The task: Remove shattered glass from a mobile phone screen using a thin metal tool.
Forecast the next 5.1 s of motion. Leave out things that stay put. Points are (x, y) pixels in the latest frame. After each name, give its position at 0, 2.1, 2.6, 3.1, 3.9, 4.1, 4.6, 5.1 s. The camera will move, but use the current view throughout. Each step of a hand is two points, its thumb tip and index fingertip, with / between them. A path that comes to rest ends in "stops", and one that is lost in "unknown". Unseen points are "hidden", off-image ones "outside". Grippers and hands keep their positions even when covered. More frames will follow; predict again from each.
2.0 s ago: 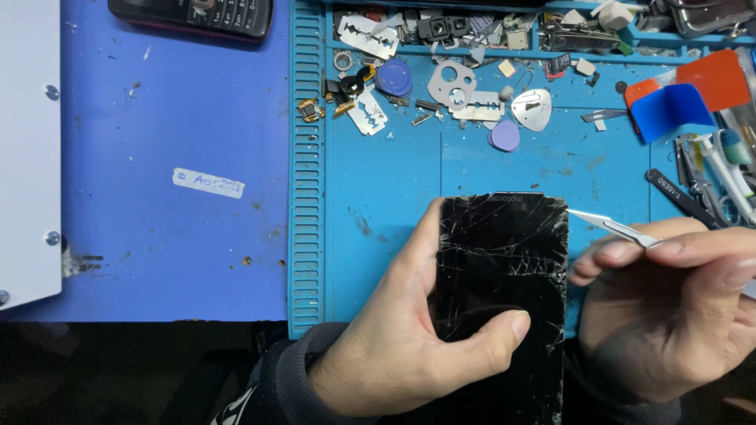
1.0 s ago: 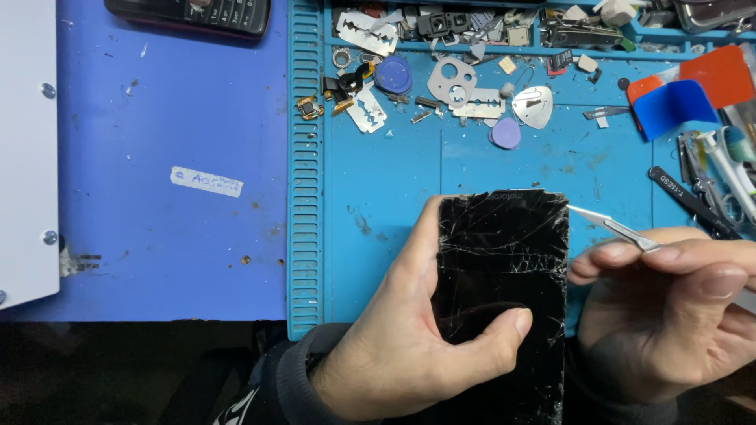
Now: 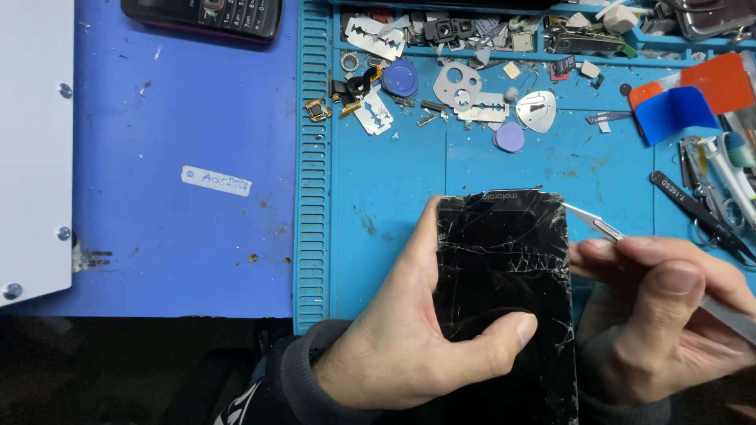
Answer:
right hand: (681, 263)/(654, 247) (736, 230)/(724, 216) outside/(734, 228) (720, 245)/(627, 201) (714, 265)/(689, 235) (703, 249)/(689, 218) (739, 254)/(693, 233) (719, 256)/(678, 242)

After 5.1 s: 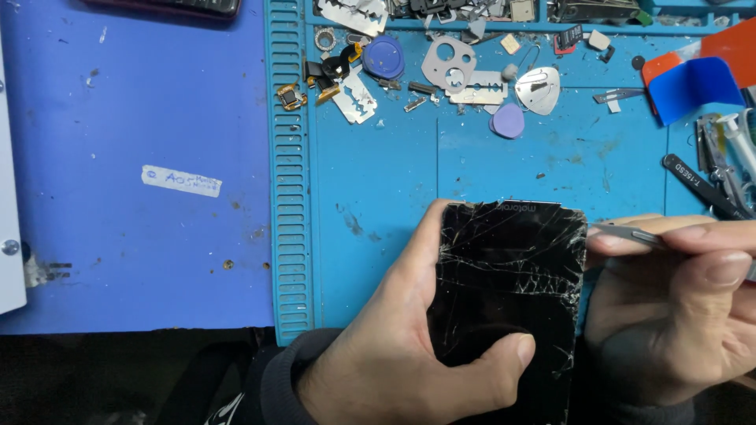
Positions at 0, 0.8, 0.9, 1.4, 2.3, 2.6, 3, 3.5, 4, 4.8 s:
left hand: (514, 353)/(526, 219) (513, 352)/(526, 226) (510, 356)/(525, 223) (513, 364)/(530, 214) (511, 359)/(527, 201) (511, 356)/(525, 210) (509, 354)/(526, 217) (510, 360)/(529, 221) (508, 364)/(530, 233) (507, 352)/(520, 220)
right hand: (743, 259)/(694, 240) (684, 248)/(680, 228) (680, 252)/(680, 232) (636, 256)/(657, 238) (728, 262)/(693, 237) (711, 255)/(681, 237) (694, 250)/(668, 229) (671, 247)/(659, 233) (660, 250)/(646, 239) (687, 267)/(661, 252)

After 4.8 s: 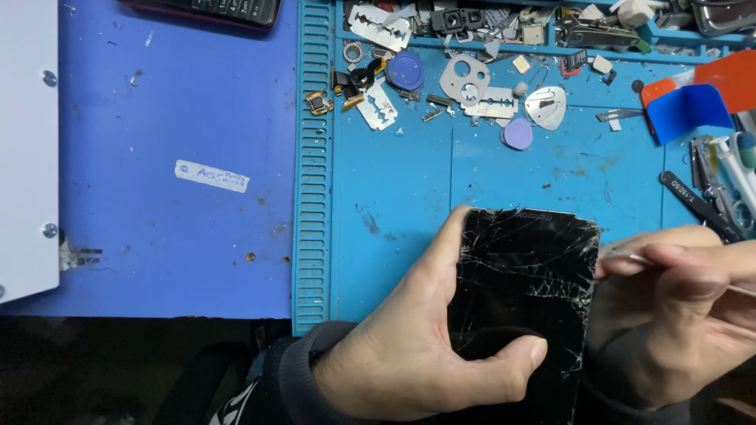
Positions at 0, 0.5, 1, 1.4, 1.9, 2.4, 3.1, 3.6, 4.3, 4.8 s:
left hand: (526, 353)/(539, 223) (529, 352)/(541, 217) (534, 352)/(526, 226) (535, 349)/(535, 238) (534, 350)/(533, 234) (534, 356)/(529, 238) (532, 346)/(517, 177) (538, 344)/(530, 188) (537, 345)/(536, 194) (538, 346)/(538, 207)
right hand: (703, 277)/(675, 261) (684, 248)/(676, 237) (615, 246)/(623, 206) (606, 241)/(610, 229) (614, 229)/(610, 226) (615, 255)/(618, 230) (607, 225)/(630, 202) (739, 264)/(689, 204) (706, 270)/(688, 239) (726, 274)/(686, 248)

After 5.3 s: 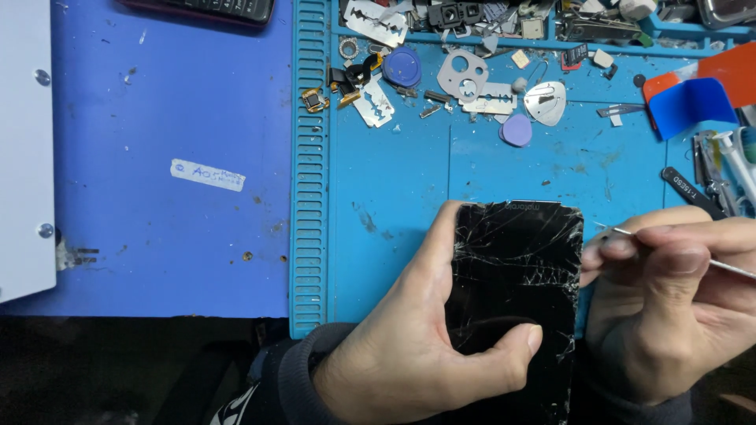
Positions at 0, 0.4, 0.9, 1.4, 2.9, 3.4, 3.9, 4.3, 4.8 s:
left hand: (524, 342)/(526, 200) (526, 343)/(539, 211) (522, 341)/(529, 198) (522, 345)/(523, 197) (524, 340)/(524, 192) (524, 346)/(532, 209) (522, 346)/(531, 210) (523, 342)/(534, 218) (519, 343)/(524, 198)
right hand: (687, 248)/(667, 242) (670, 245)/(659, 241) (654, 260)/(654, 239) (729, 252)/(688, 235) (713, 261)/(674, 249) (700, 264)/(676, 245) (717, 269)/(681, 246) (678, 265)/(671, 242) (721, 253)/(711, 225)

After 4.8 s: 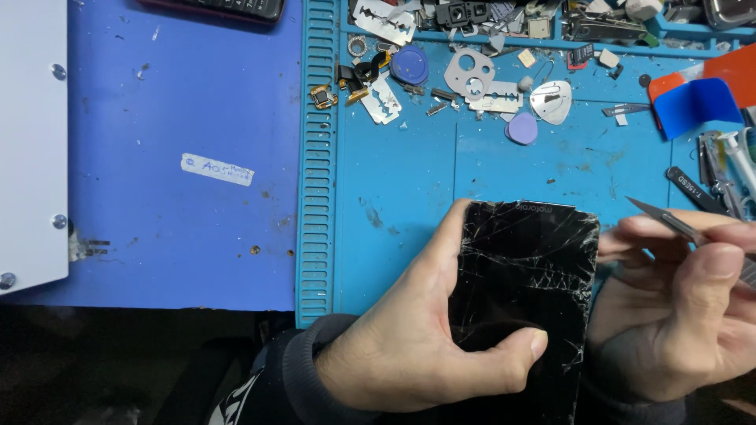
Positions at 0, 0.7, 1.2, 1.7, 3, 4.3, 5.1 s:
left hand: (526, 347)/(535, 197) (520, 349)/(531, 198) (517, 349)/(540, 203) (519, 352)/(549, 224) (516, 362)/(547, 217) (513, 361)/(535, 212) (511, 354)/(536, 225)
right hand: (735, 258)/(725, 229) (724, 257)/(709, 237) (711, 260)/(701, 239) (702, 254)/(692, 238) (677, 227)/(672, 213) (665, 227)/(670, 205) (665, 227)/(677, 207)

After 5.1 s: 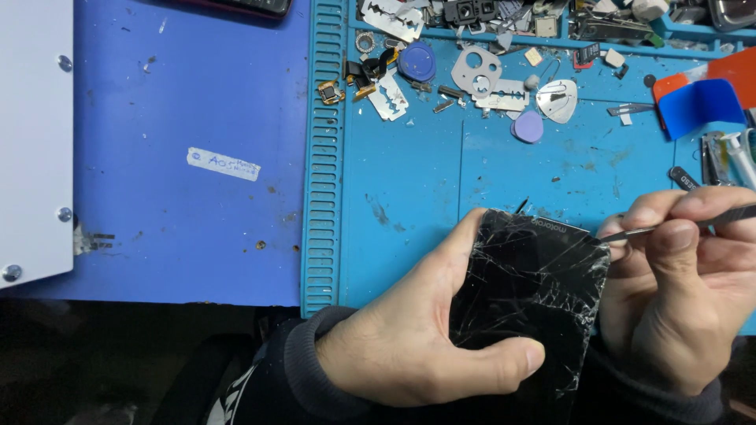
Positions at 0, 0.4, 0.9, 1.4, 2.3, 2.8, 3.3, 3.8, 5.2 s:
left hand: (523, 355)/(551, 224) (524, 355)/(535, 197) (523, 360)/(540, 200) (526, 359)/(553, 213) (522, 361)/(546, 206) (527, 364)/(545, 207) (524, 373)/(551, 223) (533, 360)/(548, 202) (533, 355)/(543, 202)
right hand: (682, 230)/(694, 210) (706, 225)/(692, 212) (743, 224)/(712, 214) (737, 228)/(705, 221) (720, 224)/(696, 212) (700, 223)/(673, 219) (685, 239)/(663, 228) (739, 219)/(718, 204) outside/(722, 220)

